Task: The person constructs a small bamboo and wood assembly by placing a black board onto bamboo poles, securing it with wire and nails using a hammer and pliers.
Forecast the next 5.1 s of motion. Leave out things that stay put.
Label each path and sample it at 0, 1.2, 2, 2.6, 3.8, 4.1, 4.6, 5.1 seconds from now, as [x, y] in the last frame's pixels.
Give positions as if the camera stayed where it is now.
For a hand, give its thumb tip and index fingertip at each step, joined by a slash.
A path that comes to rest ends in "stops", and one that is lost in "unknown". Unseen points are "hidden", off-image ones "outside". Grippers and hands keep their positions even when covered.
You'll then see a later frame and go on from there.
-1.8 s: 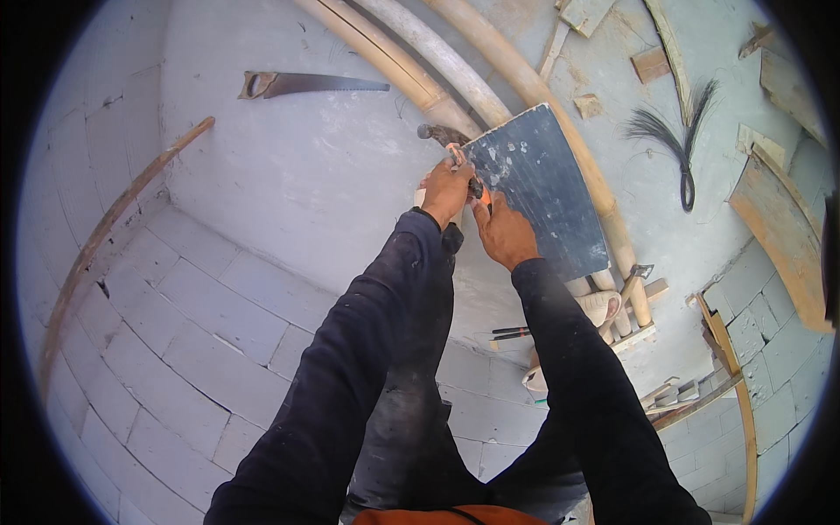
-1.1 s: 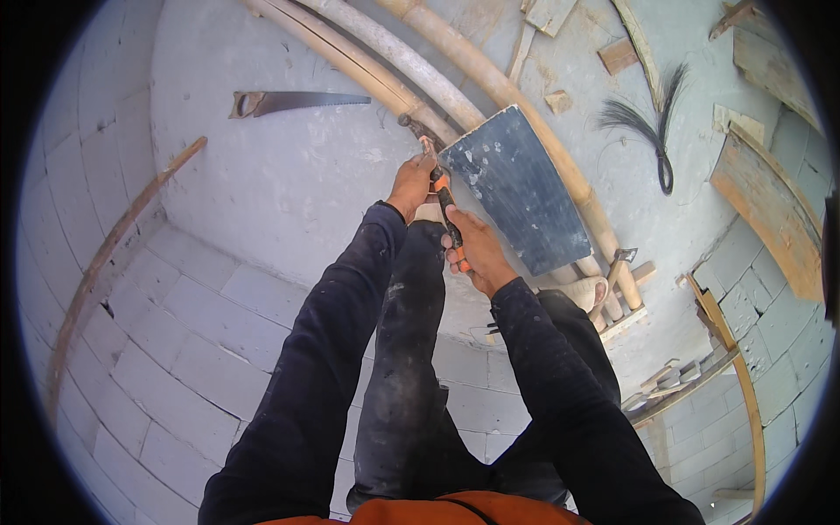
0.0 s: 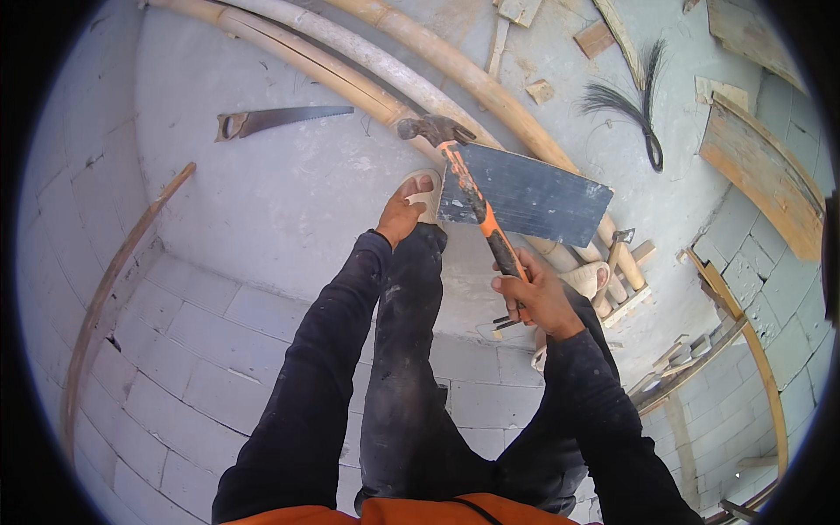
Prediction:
claw hammer with orange and black handle: [478, 203] [560, 313] [539, 286] [557, 309] [557, 362] [556, 370] [555, 370] [472, 234]
black-faced plywood board: [522, 194] [427, 24] [432, 36] stops
left hand: [421, 196]/[408, 174] [305, 55]/[299, 53] [498, 276]/[485, 268] [538, 325]/[520, 310] [542, 373]/[518, 386] [526, 334]/[505, 332] [540, 386]/[529, 367] [385, 279]/[380, 252]
right hand: [497, 280]/[501, 273] [545, 312]/[532, 312] [519, 271]/[504, 269] [537, 304]/[520, 311] [529, 365]/[515, 367] [533, 376]/[516, 383] [526, 367]/[512, 368] [463, 223]/[435, 222]

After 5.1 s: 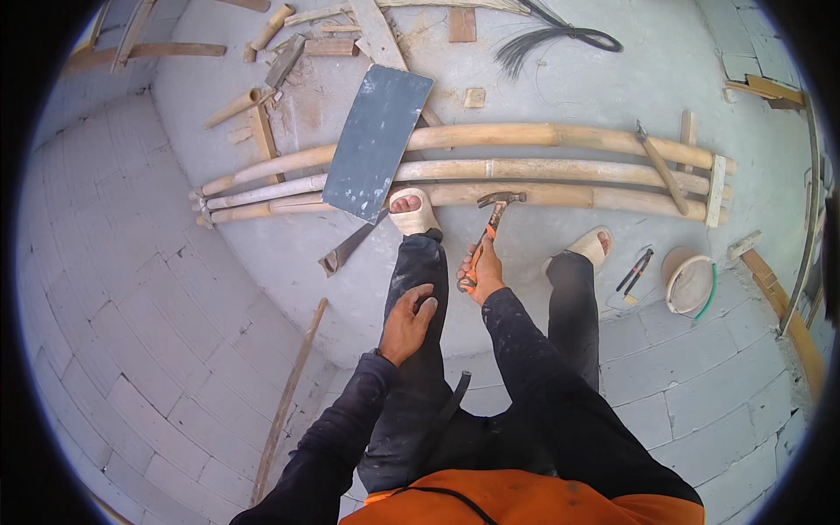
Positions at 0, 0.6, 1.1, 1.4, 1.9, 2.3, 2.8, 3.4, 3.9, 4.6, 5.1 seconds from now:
claw hammer with orange and black handle: [486, 239] [454, 235] [487, 233] [468, 234] [549, 278] [618, 260] [598, 270] [594, 260] stops
black-faced plywood board: [375, 142] [375, 142] [375, 142] [375, 142] [375, 142] [375, 142] [377, 138] [552, 150] [551, 162] [556, 210] [558, 221]
left hand: [430, 303]/[427, 288] [438, 246]/[453, 253] [485, 248]/[485, 256] [462, 252]/[459, 260] [480, 286]/[473, 288] [360, 223]/[347, 226] [341, 216]/[345, 210] [458, 165]/[461, 160] [472, 182]/[473, 178] [504, 203]/[512, 195] [535, 230]/[532, 214]
right hand: [488, 234]/[471, 246] [462, 228]/[448, 240] [485, 231]/[474, 245] [467, 237]/[453, 252] [555, 283]/[538, 292] [607, 290]/[614, 287] [576, 289]/[588, 289] [634, 206]/[623, 201] [628, 204]/[619, 204] [571, 216]/[568, 199] [555, 208]/[554, 213]

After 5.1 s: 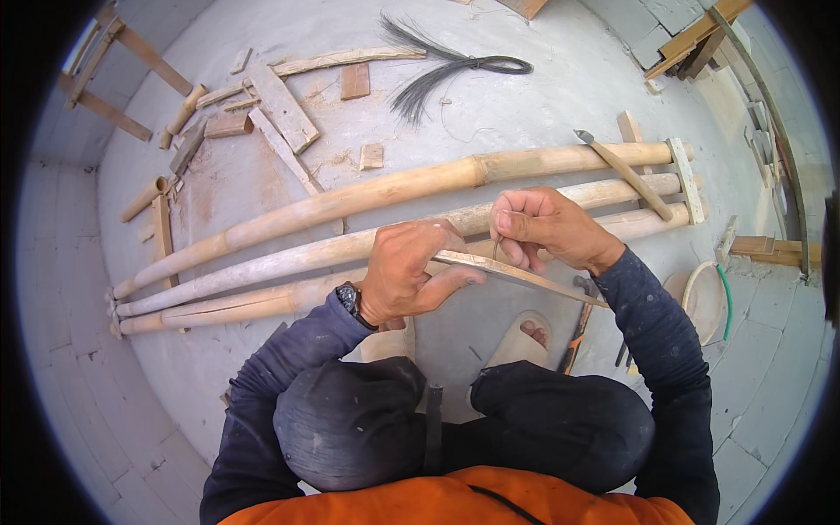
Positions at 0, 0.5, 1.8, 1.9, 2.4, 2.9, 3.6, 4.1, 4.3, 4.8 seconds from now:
claw hammer with orange and black handle: [579, 335] [579, 335] [645, 284] [658, 268] [632, 263] [656, 247] [612, 232] [591, 230] [555, 268] [641, 263]
black-faced plywood board: [512, 273] [513, 290] [430, 294] [442, 301] [437, 294] [416, 312] [423, 299] [416, 313] [427, 307] [330, 328]
steel nail: [496, 247] [501, 253] [457, 243] [469, 258] [456, 265] [421, 289] [410, 283] [333, 390] [347, 391] [201, 448]
steel nail: hidden hidden hidden hidden [583, 337] [587, 341] [594, 347] [563, 320] [553, 311] [532, 295]
left hand: [475, 280]/[461, 252] [473, 293]/[453, 261] [403, 294]/[355, 215] [419, 311]/[370, 224] [407, 326]/[350, 244] [379, 325]/[322, 242] [373, 313]/[321, 244] [357, 317]/[314, 242] [360, 293]/[313, 219] [154, 441]/[122, 283]
right hand: [496, 218]/[498, 238] [500, 229]/[506, 248] [642, 269]/[630, 262] [652, 251]/[631, 236] [617, 241]/[573, 214] [624, 234]/[582, 210] [586, 208]/[540, 197] [568, 219]/[520, 205] [562, 234]/[517, 215] [624, 272]/[622, 248]

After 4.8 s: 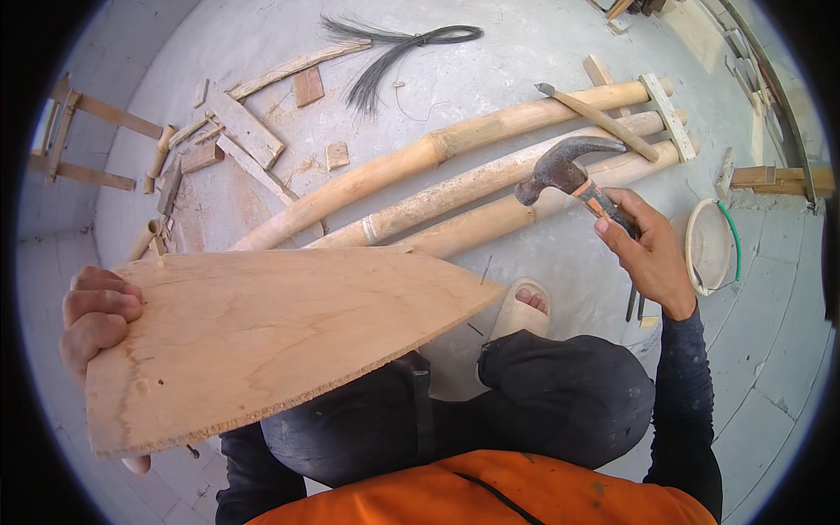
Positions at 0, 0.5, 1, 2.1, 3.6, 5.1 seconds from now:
claw hammer with orange and black handle: [610, 214] [554, 229] [522, 208] [516, 202] [490, 228] [570, 294]
black-faced plywood board: [282, 335] [288, 318] [290, 323] [287, 325] [297, 324] [336, 166]
steel nail: [193, 451] hidden hidden hidden hidden [149, 178]
steel nail: [486, 269] [408, 206] [395, 210] [381, 216] hidden [496, 104]
left hand: [158, 451]/[113, 330] [282, 400]/[232, 377] [275, 432]/[253, 422] [283, 443]/[263, 443] [288, 446]/[272, 446] [140, 181]/[172, 180]
right hand: [601, 226]/[598, 199] [540, 207]/[533, 193] [508, 183]/[509, 176] [496, 185]/[499, 176] [485, 221]/[478, 212] [548, 156]/[533, 144]

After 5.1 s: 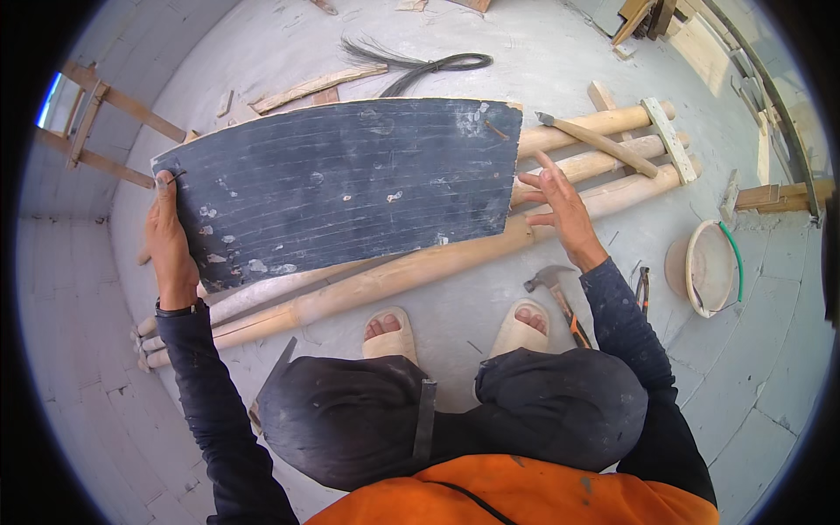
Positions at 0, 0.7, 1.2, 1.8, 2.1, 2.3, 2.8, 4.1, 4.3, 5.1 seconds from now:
black-faced plywood board: [348, 181] [431, 269] [439, 257] [440, 257] [433, 252] [429, 263] [412, 243] [414, 230] [413, 228] [391, 237]
steel nail: [176, 175] hidden hidden [324, 255] [324, 253] hidden hidden [313, 226] [313, 226] [316, 216]
steel nail: [496, 129] [508, 210] hidden hidden hidden hidden hidden hidden hidden hidden
left hand: [168, 175]/[197, 179] [306, 249]/[327, 256] [327, 238]/[305, 212] [470, 286]/[463, 206] [440, 241]/[428, 188] [318, 245]/[304, 223] [316, 262]/[313, 257] [309, 246]/[304, 240] [309, 246]/[304, 241] [341, 246]/[331, 207]
right hand: [545, 178]/[533, 167] [504, 215]/[507, 207] [496, 211]/[496, 209] [551, 155]/[551, 155] [545, 200]/[549, 207] [534, 229]/[548, 228] [528, 194]/[536, 195] [510, 179]/[519, 182] [511, 181]/[519, 184] [332, 226]/[332, 213]

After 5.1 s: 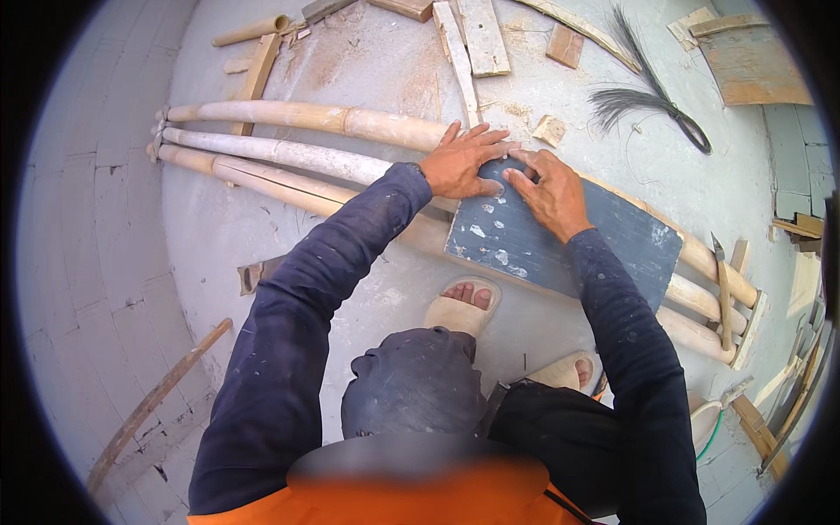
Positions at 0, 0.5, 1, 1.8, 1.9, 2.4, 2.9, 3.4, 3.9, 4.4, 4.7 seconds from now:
claw hammer with orange and black handle: [600, 390] [600, 390] [600, 390] [600, 390] [600, 390] [600, 390] [601, 384] [604, 393] [661, 401] [671, 334] [674, 321]
black-faced plywood board: [564, 239] [567, 234] [588, 244] [633, 270] [633, 270] [633, 270] [633, 270] [633, 270] [633, 270] [632, 274] [611, 252]
steel nail: [507, 150] [524, 151] [715, 251] [657, 330] [665, 326] [666, 329] [649, 283] [637, 304] [638, 304] hidden hidden
left hand: [495, 192]/[514, 147] [494, 195]/[512, 150] [515, 188]/[540, 143] [633, 297]/[656, 278] [648, 325]/[664, 311] [660, 333]/[657, 335] [648, 295]/[644, 293] [636, 308]/[638, 304] [637, 310]/[639, 307] [527, 160]/[524, 153] [431, 199]/[431, 200]
right hand: [514, 174]/[519, 159] [512, 137]/[518, 136] [732, 249]/[724, 252] [663, 337]/[656, 332] [668, 335]/[661, 332] [638, 367]/[634, 357] [591, 379]/[606, 373] [589, 395]/[593, 386] [634, 407]/[633, 396] [644, 319]/[640, 315] [645, 310]/[642, 309]

